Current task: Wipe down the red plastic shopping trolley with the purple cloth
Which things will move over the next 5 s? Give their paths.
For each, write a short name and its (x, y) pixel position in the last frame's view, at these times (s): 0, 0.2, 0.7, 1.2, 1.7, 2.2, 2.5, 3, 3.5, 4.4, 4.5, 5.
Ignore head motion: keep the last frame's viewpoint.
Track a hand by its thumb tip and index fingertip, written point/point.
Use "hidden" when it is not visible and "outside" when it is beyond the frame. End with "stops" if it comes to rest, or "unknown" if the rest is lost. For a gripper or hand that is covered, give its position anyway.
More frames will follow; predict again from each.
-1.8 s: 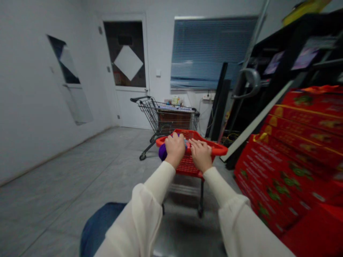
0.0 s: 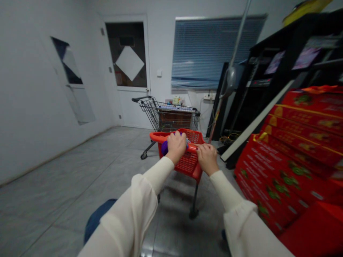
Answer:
red plastic shopping trolley: (185, 157) (183, 155) (182, 155) (183, 154) (183, 155) (183, 160) (181, 156) (182, 155) (174, 155) (176, 158) (177, 158) (183, 163)
purple cloth: (166, 148) (168, 148) (165, 146) (161, 145) (163, 150) (159, 150) (148, 152) (158, 157) (148, 155) (149, 154) (149, 154) (152, 157)
left hand: (183, 137)/(180, 137) (179, 136)/(178, 135) (178, 135)/(175, 134) (180, 137)/(176, 136) (183, 143)/(179, 142) (179, 143)/(176, 143) (164, 143)/(162, 142) (163, 159)/(168, 155) (152, 159)/(154, 154) (154, 154)/(150, 151) (154, 152)/(150, 147) (159, 159)/(159, 155)
right hand: (199, 148)/(195, 146) (198, 149)/(195, 146) (195, 150)/(193, 146) (197, 152)/(200, 141) (189, 153)/(200, 141) (181, 152)/(185, 145) (182, 151)/(180, 150) (174, 153)/(174, 148) (164, 162)/(158, 147) (161, 163)/(156, 148) (163, 163)/(156, 148) (164, 162)/(159, 145)

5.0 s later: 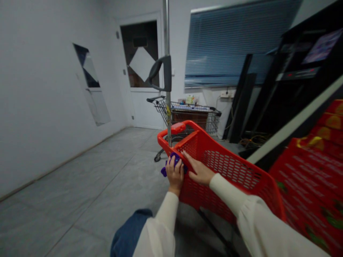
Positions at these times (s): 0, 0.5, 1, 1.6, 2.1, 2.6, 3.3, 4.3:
red plastic shopping trolley: (213, 173) (216, 173) (215, 169) (212, 167) (216, 167) (213, 168) (209, 165) (204, 161)
purple cloth: (173, 163) (179, 166) (174, 164) (168, 165) (196, 146) (187, 148) (186, 154) (195, 161)
left hand: (181, 167)/(181, 161) (187, 165)/(185, 157) (190, 162)/(193, 158) (189, 158)/(190, 155) (197, 134)/(196, 133) (192, 156)/(189, 152) (197, 161)/(194, 155) (206, 166)/(202, 159)
right hand: (190, 171)/(182, 151) (195, 177)/(196, 164) (200, 177)/(200, 164) (208, 180)/(207, 165) (208, 181)/(208, 166) (212, 181)/(210, 167) (209, 179)/(208, 165) (208, 181)/(209, 167)

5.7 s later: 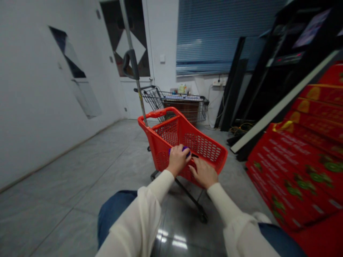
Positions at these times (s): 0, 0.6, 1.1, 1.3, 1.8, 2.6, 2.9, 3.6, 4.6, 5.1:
red plastic shopping trolley: (181, 146) (181, 143) (180, 144) (179, 143) (180, 145) (179, 141) (178, 139) (179, 139) (176, 140) (185, 140)
purple cloth: (181, 151) (178, 146) (180, 147) (178, 147) (183, 152) (173, 140) (183, 143) (180, 143) (188, 150) (180, 143)
left hand: (188, 152)/(186, 150) (184, 150)/(182, 147) (187, 151)/(185, 149) (185, 149)/(183, 147) (190, 153)/(188, 151) (182, 142)/(179, 140) (190, 146)/(187, 144) (188, 145)/(185, 143) (194, 153)/(192, 149) (186, 147)/(185, 144)
right hand: (191, 165)/(192, 158) (190, 167)/(192, 155) (196, 173)/(198, 160) (194, 172)/(198, 159) (193, 172)/(198, 160) (193, 165)/(197, 153) (192, 162)/(196, 151) (195, 163)/(199, 152) (201, 160)/(199, 155) (198, 163)/(197, 160)

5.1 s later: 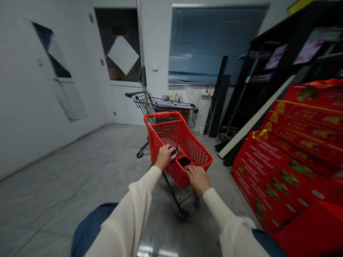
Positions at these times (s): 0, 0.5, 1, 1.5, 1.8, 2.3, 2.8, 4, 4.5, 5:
red plastic shopping trolley: (176, 146) (180, 146) (179, 146) (177, 147) (176, 147) (180, 148) (186, 146) (182, 147) stops
purple cloth: (171, 150) (172, 155) (172, 157) (165, 153) (161, 155) (159, 157) (163, 158) (161, 157) (162, 159) (164, 161)
left hand: (177, 154)/(176, 151) (178, 161)/(178, 158) (177, 162)/(177, 158) (169, 157)/(169, 154) (165, 160)/(165, 158) (166, 161)/(165, 159) (170, 159)/(169, 157) (170, 161)/(168, 157) (172, 161)/(170, 158) (174, 162)/(172, 159)
right hand: (189, 170)/(188, 166) (188, 168)/(185, 168) (187, 168)/(184, 168) (178, 171)/(178, 168) (182, 171)/(182, 168) (180, 170)/(182, 172) (182, 168)/(181, 170) (188, 166)/(188, 159) stops

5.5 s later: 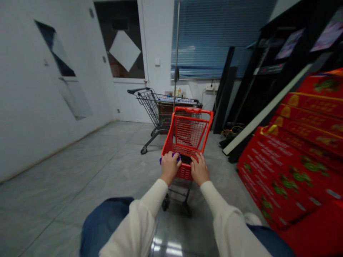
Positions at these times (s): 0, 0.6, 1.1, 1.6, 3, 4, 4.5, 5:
red plastic shopping trolley: (186, 143) (186, 143) (186, 143) (186, 143) (189, 144) (192, 143) stops
purple cloth: (170, 158) (176, 160) (167, 155) (166, 155) (170, 160) (167, 153) (171, 157) (157, 150)
left hand: (179, 160)/(177, 156) (183, 162)/(182, 159) (175, 159)/(173, 155) (173, 160)/(173, 155) (176, 162)/(174, 158) (172, 155)/(171, 152) (176, 159)/(174, 155) (160, 152)/(160, 148)
right hand: (193, 163)/(191, 158) (194, 163)/(191, 158) (192, 163)/(190, 158) (193, 164)/(191, 159) (187, 157)/(186, 151) (189, 158)/(188, 152) (189, 159)/(189, 154) (185, 152)/(185, 150)

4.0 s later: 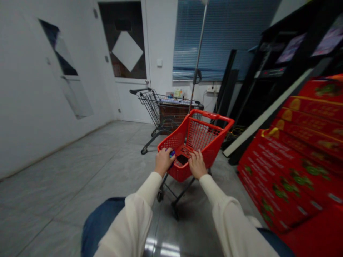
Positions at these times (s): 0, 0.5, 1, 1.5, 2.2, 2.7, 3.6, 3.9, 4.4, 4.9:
red plastic shopping trolley: (194, 144) (194, 145) (196, 145) (199, 148) (208, 153) stops
purple cloth: (169, 153) (173, 158) (159, 150) (162, 155) (164, 153) (169, 154) (166, 155) (166, 155) (171, 154) (173, 155)
left hand: (174, 156)/(172, 152) (178, 159)/(176, 156) (162, 152)/(162, 148) (171, 155)/(169, 151) (168, 154)/(167, 150) (177, 155)/(175, 151) (173, 155)/(171, 151) (174, 157)/(173, 151) (180, 156)/(178, 151) (181, 156)/(178, 151)
right hand: (191, 159)/(190, 153) (191, 160)/(190, 154) (187, 152)/(187, 151) (183, 154)/(185, 154) (189, 157)/(186, 154) stops

